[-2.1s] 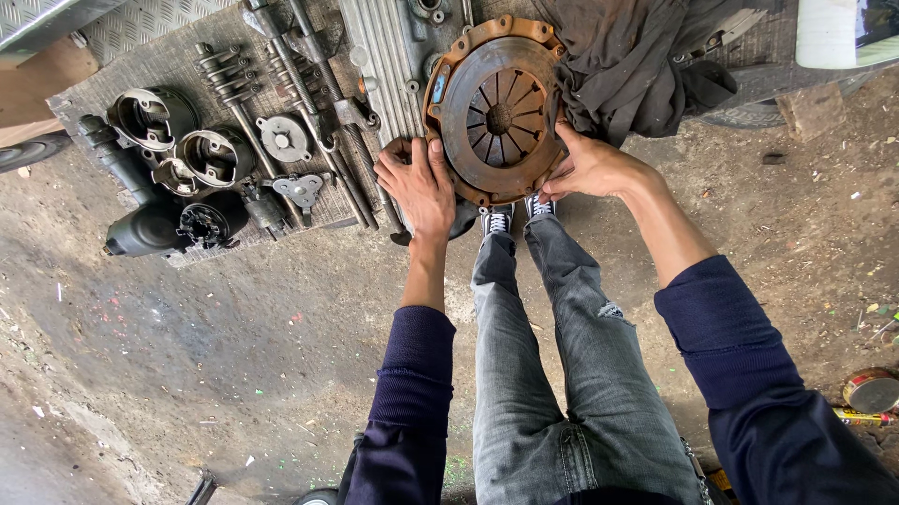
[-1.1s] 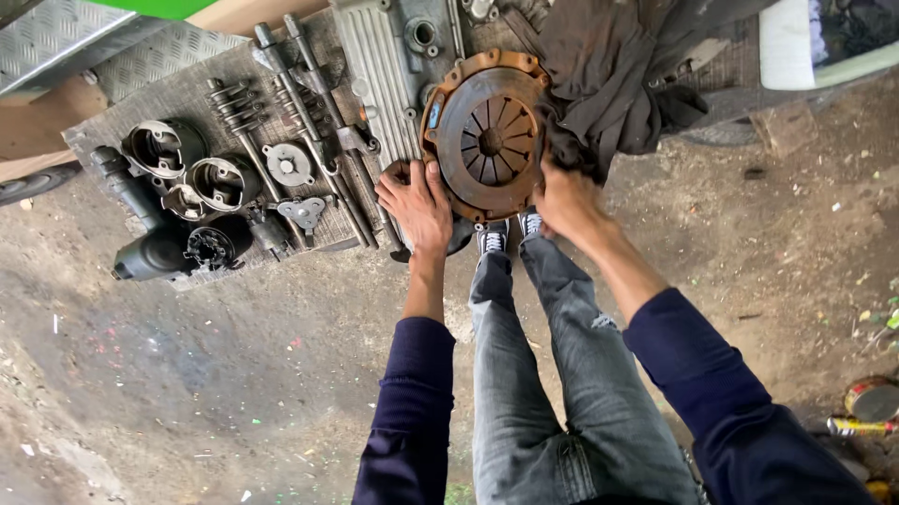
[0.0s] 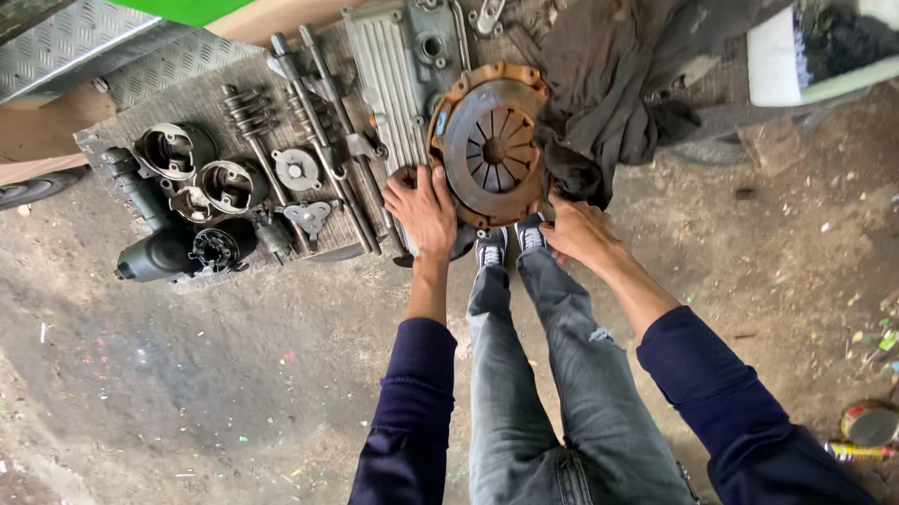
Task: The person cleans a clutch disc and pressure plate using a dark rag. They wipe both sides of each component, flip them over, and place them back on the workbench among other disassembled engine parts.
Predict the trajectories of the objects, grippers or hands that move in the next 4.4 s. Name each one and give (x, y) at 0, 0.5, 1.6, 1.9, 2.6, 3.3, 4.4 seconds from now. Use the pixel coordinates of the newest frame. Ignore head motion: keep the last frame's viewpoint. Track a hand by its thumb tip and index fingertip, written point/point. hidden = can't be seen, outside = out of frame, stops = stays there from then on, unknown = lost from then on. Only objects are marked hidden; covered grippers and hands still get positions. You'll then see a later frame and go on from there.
left hand: (440, 165)/(430, 166) (440, 174)/(414, 169) (521, 208)/(504, 196) (523, 209)/(506, 197) (526, 212)/(507, 197) stops
right hand: (542, 207)/(548, 169) (540, 184)/(550, 150) (529, 210)/(567, 147) (530, 213)/(565, 149) unknown

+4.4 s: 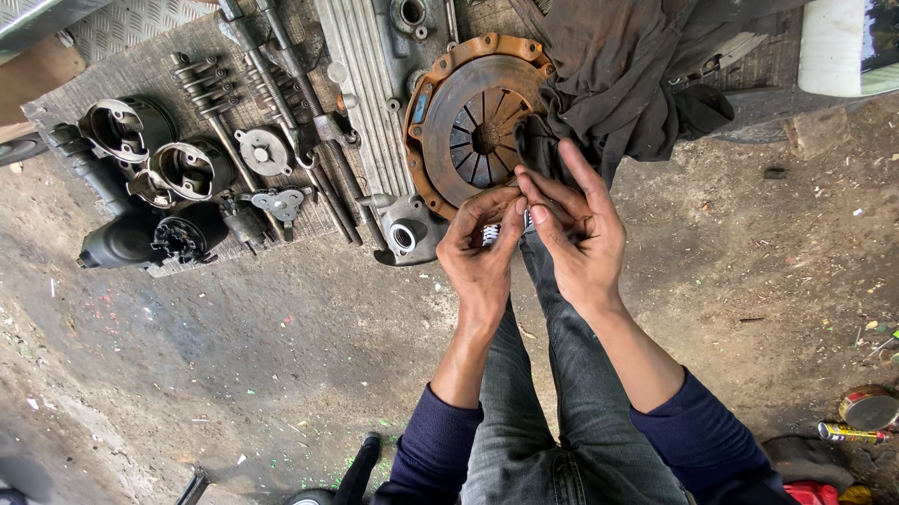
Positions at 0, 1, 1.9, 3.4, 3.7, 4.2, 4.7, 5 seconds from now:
left hand: (521, 209)/(509, 192) (531, 216)/(509, 199) (515, 204)/(502, 192) (427, 171)/(405, 164) (426, 169)/(407, 169) (428, 168)/(411, 168) stops
right hand: (535, 209)/(569, 146) (533, 219)/(573, 165) (542, 206)/(556, 156) (560, 210)/(578, 170) (543, 175)/(549, 144) (513, 88)/(512, 85) (492, 93)/(483, 59) (477, 105)/(476, 66)

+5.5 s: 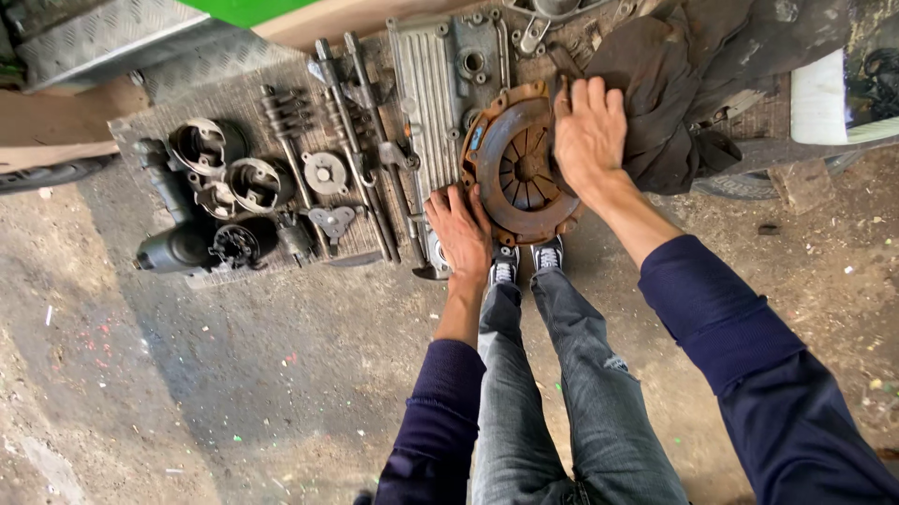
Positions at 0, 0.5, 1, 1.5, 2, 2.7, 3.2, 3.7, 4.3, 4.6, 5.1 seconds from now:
dark rag: (667, 101) (670, 104) (658, 95) (632, 120) (639, 132) (644, 145) (641, 147) (633, 140) (642, 115) (649, 123) (643, 137)
left hand: (472, 188)/(459, 192) (472, 189)/(451, 189) (472, 188)/(455, 189) (466, 183)/(459, 184) (470, 179)/(462, 187) (472, 178)/(463, 185) (471, 176)/(444, 164) (464, 179)/(452, 181) (499, 183)/(445, 167) (499, 183)/(442, 168) (501, 186)/(446, 175)
right hand: (563, 120)/(564, 100) (567, 116)/(559, 77) (557, 120)/(568, 99) (507, 227)/(488, 183) (520, 225)/(489, 198) (552, 229)/(507, 220) (562, 256)/(526, 231) (559, 253)/(522, 233) (586, 241)/(550, 216) (607, 237)/(601, 210) (594, 244)/(580, 220)

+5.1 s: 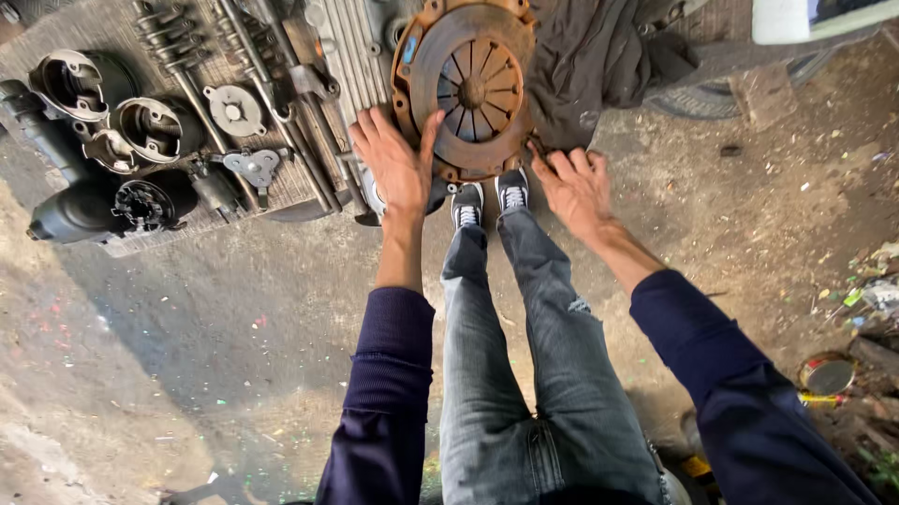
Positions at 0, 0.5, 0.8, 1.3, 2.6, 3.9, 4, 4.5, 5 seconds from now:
rusty clutch pressure plate: (468, 88) (467, 96) (468, 90) (463, 121) stops
dark rag: (597, 59) (597, 49) (603, 34) outside hidden hidden hidden hidden hidden
left hand: (443, 127)/(381, 119) (443, 125)/(381, 118) (434, 118)/(378, 108) (639, 7)/outside unknown
right hand: (553, 187)/(536, 161) (571, 173)/(559, 137) (631, 106)/(652, 58) outside unknown

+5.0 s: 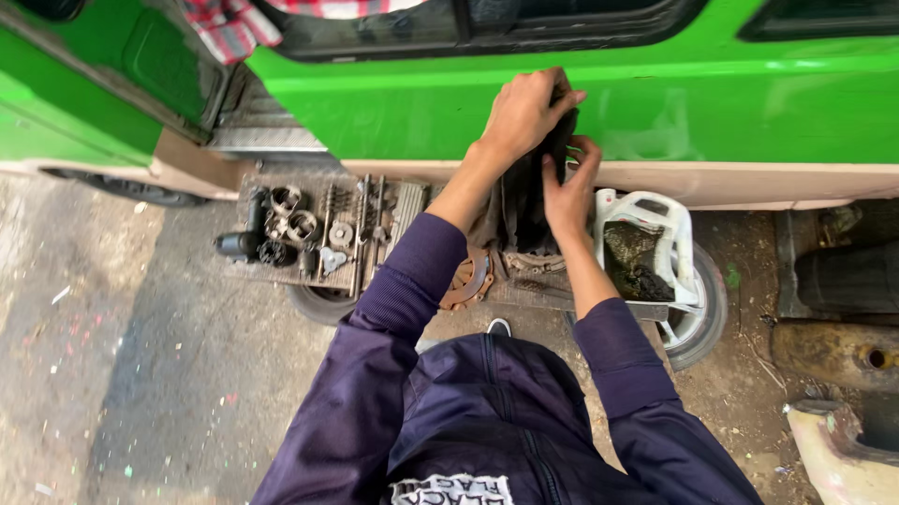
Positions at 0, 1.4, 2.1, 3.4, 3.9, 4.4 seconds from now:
rusty clutch pressure plate: (465, 276) (465, 276) (445, 259) (460, 261) (465, 263) (458, 265)
dark rag: (531, 189) (521, 226) (507, 205) (593, 206) (582, 208) (573, 259)
left hand: (582, 93)/(562, 93) (523, 182)/(522, 187) (420, 265)/(392, 252) (441, 259)/(429, 254) (448, 263)/(437, 258) (437, 256)/(428, 255)
right hand: (542, 152)/(578, 130) (553, 215)/(545, 216) (572, 199)/(585, 182) (667, 195)/(707, 189) (611, 200)/(638, 200) (478, 255)/(486, 247)

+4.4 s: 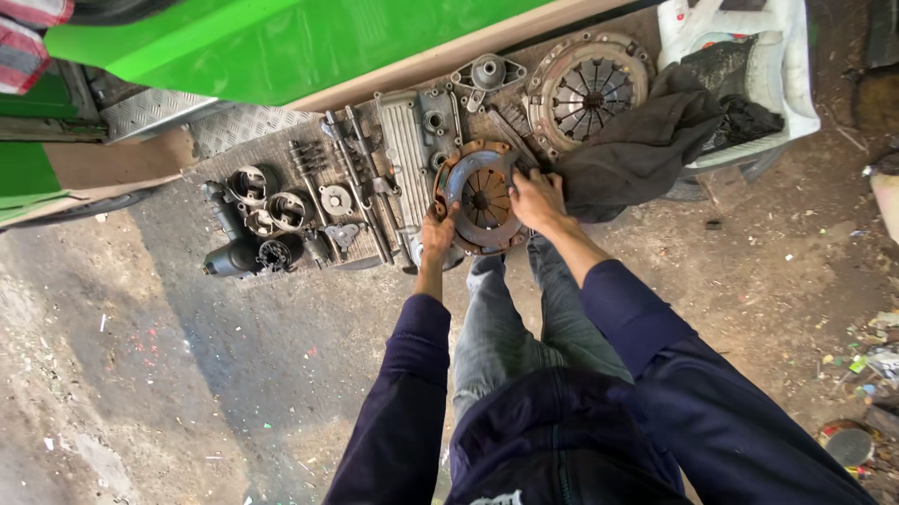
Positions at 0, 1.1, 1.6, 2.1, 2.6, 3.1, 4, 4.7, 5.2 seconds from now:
dark rag: (639, 147) (637, 145) (631, 154) (630, 160) (634, 152) (642, 154) (644, 158) (642, 166) (639, 168)
right hand: (510, 189)/(514, 172) (498, 183)/(492, 157) (493, 181)/(482, 158) (497, 185)/(486, 160) (508, 177)/(503, 151) (518, 209)/(523, 183) (529, 233)/(535, 204) (544, 230)/(543, 198) (538, 241)/(540, 214)

